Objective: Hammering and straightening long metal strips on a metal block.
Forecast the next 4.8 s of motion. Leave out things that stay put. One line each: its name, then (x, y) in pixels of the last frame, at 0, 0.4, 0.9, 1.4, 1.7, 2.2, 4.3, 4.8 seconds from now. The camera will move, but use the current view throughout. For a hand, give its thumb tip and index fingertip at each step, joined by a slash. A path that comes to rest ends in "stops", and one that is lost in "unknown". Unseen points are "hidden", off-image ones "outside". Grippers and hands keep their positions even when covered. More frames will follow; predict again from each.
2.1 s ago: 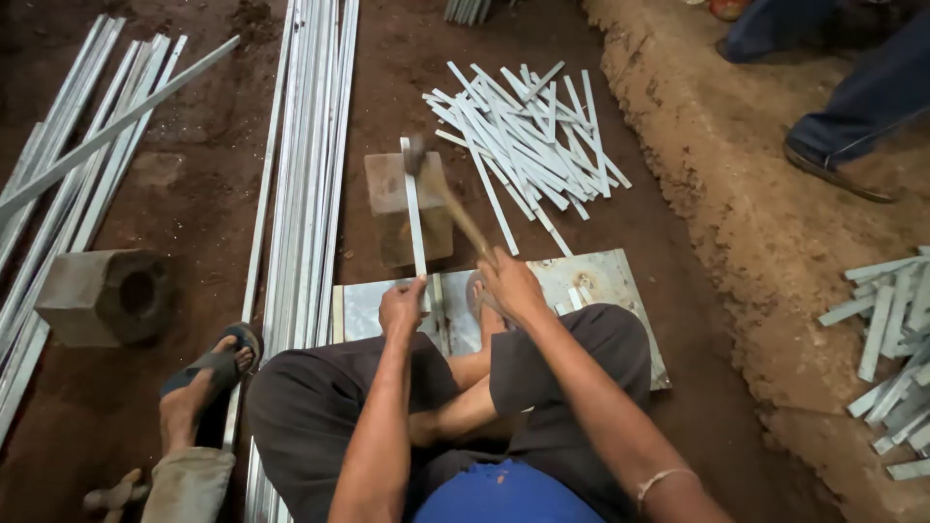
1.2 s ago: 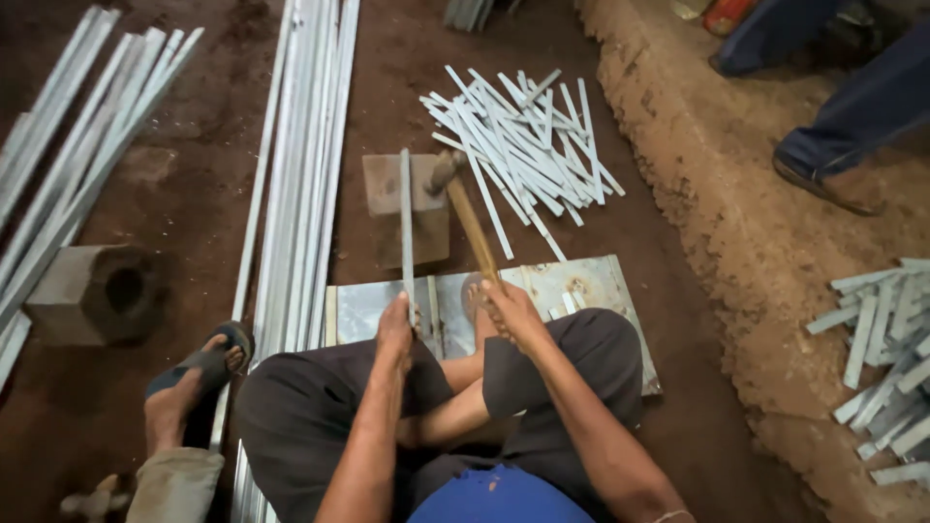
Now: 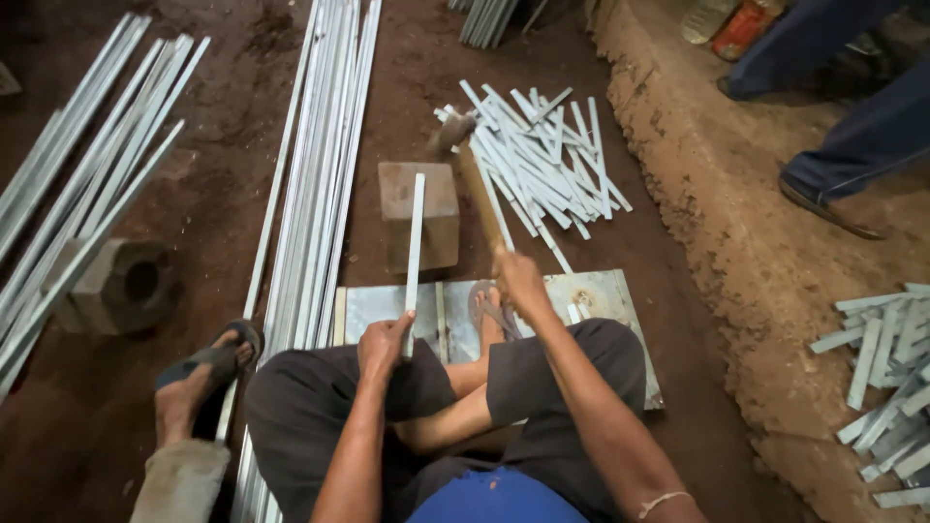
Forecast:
wooden-handled ball-peen hammer: (482, 203) (456, 223) (468, 236) (523, 120) (466, 216) (462, 219) (470, 370) (470, 370)
longer flat metal strip: (414, 263) (410, 271) (411, 269) (418, 276) (413, 274) (417, 285) (897, 475) hidden
left hand: (412, 312)/(406, 331) (410, 319)/(409, 344) (403, 320)/(420, 340) (414, 330)/(434, 347) (412, 332)/(423, 354) (408, 343)/(416, 365) (373, 358)/(370, 358) (404, 352)/(396, 355)
right hand: (502, 248)/(499, 276) (483, 260)/(494, 275) (484, 276)/(484, 298) (522, 208)/(507, 228) (490, 253)/(492, 278) (491, 254)/(500, 260) (925, 437)/(914, 448) (653, 388)/(659, 379)

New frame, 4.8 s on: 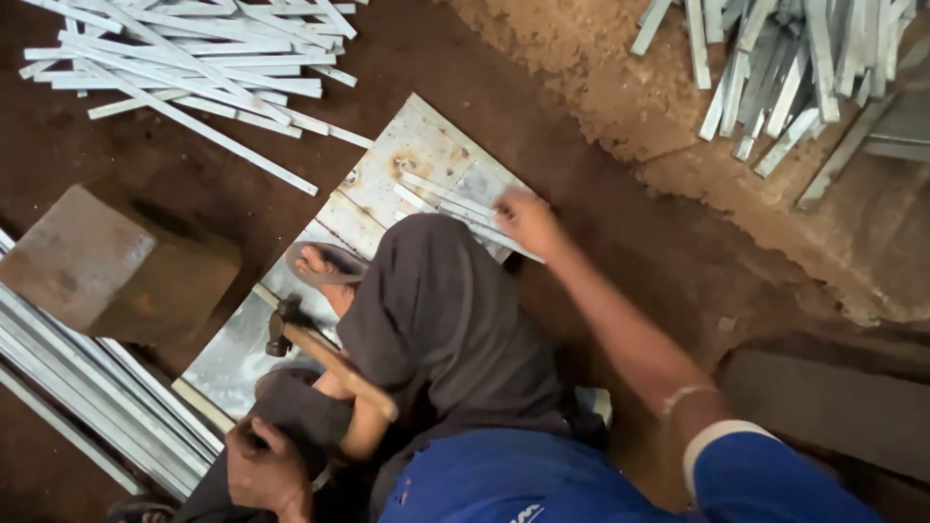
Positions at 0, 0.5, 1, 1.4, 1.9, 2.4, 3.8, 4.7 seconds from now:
wooden-handled ball-peen hammer: (328, 359) (328, 359) (328, 359) (328, 359) (328, 359) (322, 363) (38, 246) (93, 292)
short flat metal strip: hidden hidden (487, 237) (513, 220) (203, 235) (157, 309) (144, 295) (154, 310)
left hand: (255, 419)/(253, 424) (257, 413)/(255, 423) (263, 411)/(254, 415) (274, 411)/(279, 408) (218, 314)/(230, 296) (187, 338)/(200, 326) (178, 312)/(209, 320) (196, 329)/(216, 335)
right hand: (498, 215)/(498, 201) (491, 241)/(500, 212) (507, 257)/(522, 241) (530, 213)/(524, 220) (264, 283)/(264, 277) (331, 362)/(329, 341) (178, 280)/(213, 282) (203, 291)/(239, 297)

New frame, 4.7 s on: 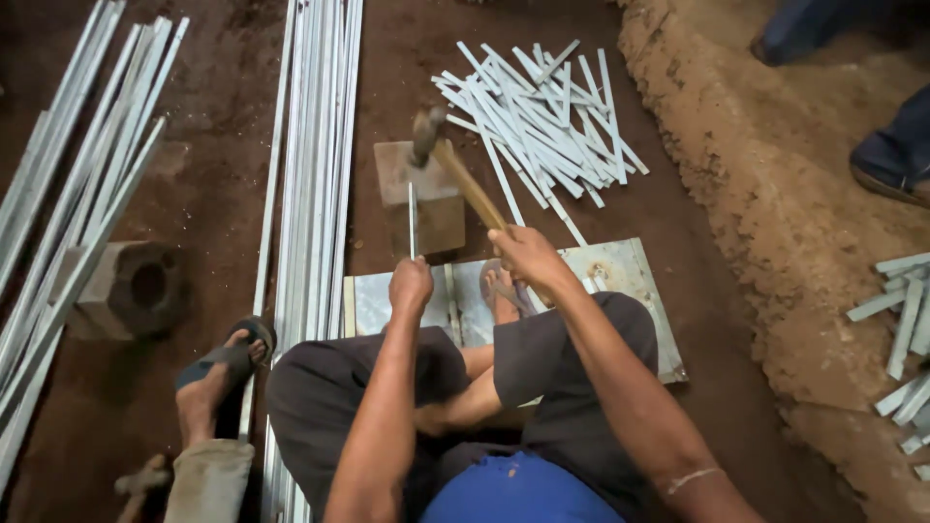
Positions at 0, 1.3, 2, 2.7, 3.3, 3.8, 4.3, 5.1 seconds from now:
wooden-handled ball-peen hammer: (466, 189) (501, 166) (464, 187) (502, 253) (492, 233) (488, 235) (512, 175) (478, 191)
short flat metal strip: (413, 227) (422, 232) (420, 227) (410, 190) (421, 201) (424, 200) (428, 195) (430, 216)
left hand: (420, 255)/(421, 269) (424, 245)/(421, 263) (420, 243)/(417, 263) (385, 188)/(373, 184) (426, 227)/(434, 238) (423, 214)/(433, 221) (431, 213)/(423, 226) (435, 232)/(430, 254)
right hand: (492, 234)/(499, 254) (518, 223)/(520, 246) (490, 231)/(498, 237) (503, 283)/(501, 294) (498, 278)/(497, 281) (494, 288)/(496, 274) (534, 248)/(515, 240) (504, 232)/(502, 241)

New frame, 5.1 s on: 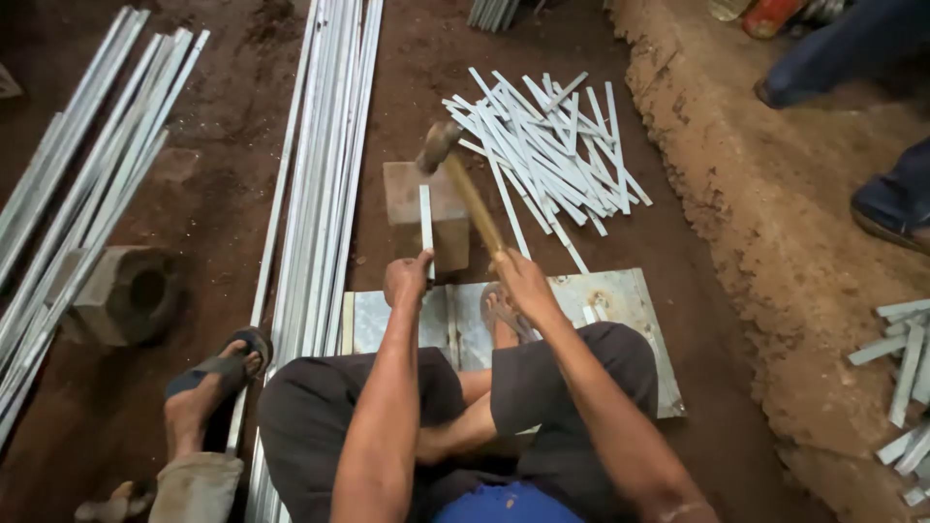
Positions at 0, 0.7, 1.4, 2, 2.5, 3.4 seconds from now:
wooden-handled ball-peen hammer: (477, 211) (490, 252) (468, 229) (478, 188) (467, 346) (423, 357)
short flat metal strip: (427, 231) (426, 239) (420, 241) (437, 247) (411, 271) (725, 391)
left hand: (431, 248)/(424, 269) (429, 257)/(426, 282) (416, 274)/(411, 276) (437, 265)/(438, 281) (404, 311)/(411, 312) unknown
right hand: (500, 253)/(498, 262) (512, 302)/(500, 307) (496, 260)/(500, 272) (514, 243)/(513, 252) (489, 378)/(487, 383) (715, 376)/(706, 380)

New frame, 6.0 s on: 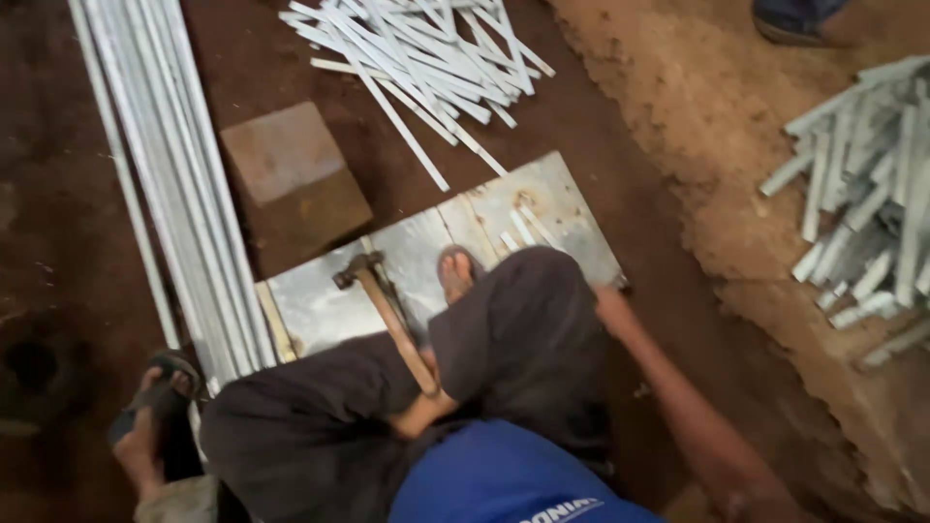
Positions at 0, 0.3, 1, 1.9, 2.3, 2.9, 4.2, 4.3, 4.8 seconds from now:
wooden-handled ball-peen hammer: (389, 320) (389, 320) (389, 320) (430, 325) (429, 325) (459, 269) (405, 166) (408, 128) (381, 159)
short flat metal strip: hidden hidden (622, 277) (347, 247) (351, 229) (345, 215) (352, 230) stops
right hand: (593, 296)/(590, 285) (577, 293)/(589, 278) (622, 293)/(634, 288) (429, 359)/(442, 330) (437, 360)/(451, 352) (473, 336)/(468, 310) (429, 239)/(440, 251) (434, 223)/(441, 239) (422, 248)/(427, 250)

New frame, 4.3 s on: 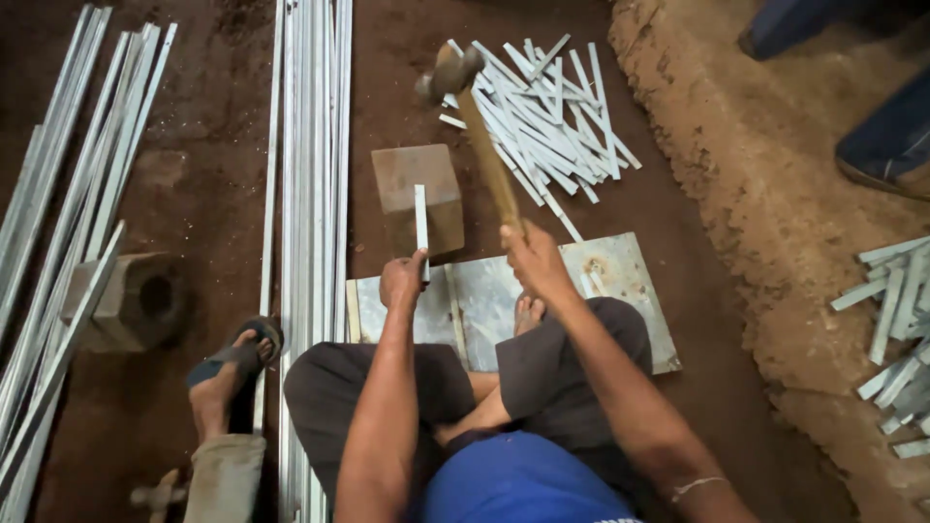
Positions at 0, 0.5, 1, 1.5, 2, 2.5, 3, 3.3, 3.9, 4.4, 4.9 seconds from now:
wooden-handled ball-peen hammer: (487, 157) (457, 180) (478, 187) (473, 208) (501, 141) (495, 170) (467, 186) (462, 198) (471, 210) (481, 230) (482, 224)
short flat metal strip: (421, 232) (420, 233) (419, 230) (412, 230) (424, 211) (418, 216) (419, 227) (416, 227) (407, 231) (402, 180) (410, 209)
left hand: (423, 248)/(420, 269) (423, 249)/(419, 270) (421, 247)/(425, 261) (417, 259)/(411, 266) (418, 233)/(425, 242) (421, 233)/(413, 246) (421, 241)/(414, 257) (417, 241)/(414, 263) (406, 248)/(401, 267) (395, 170)/(383, 168) (416, 232)/(425, 242)
right hand: (503, 232)/(505, 248) (488, 249)/(490, 255) (501, 248)/(508, 265) (490, 250)/(500, 261) (515, 234)/(521, 247) (510, 247)/(515, 264) (496, 248)/(504, 268) (490, 237)/(505, 251) (492, 256)/(503, 260) (498, 275)/(504, 280) (498, 272)/(504, 275)

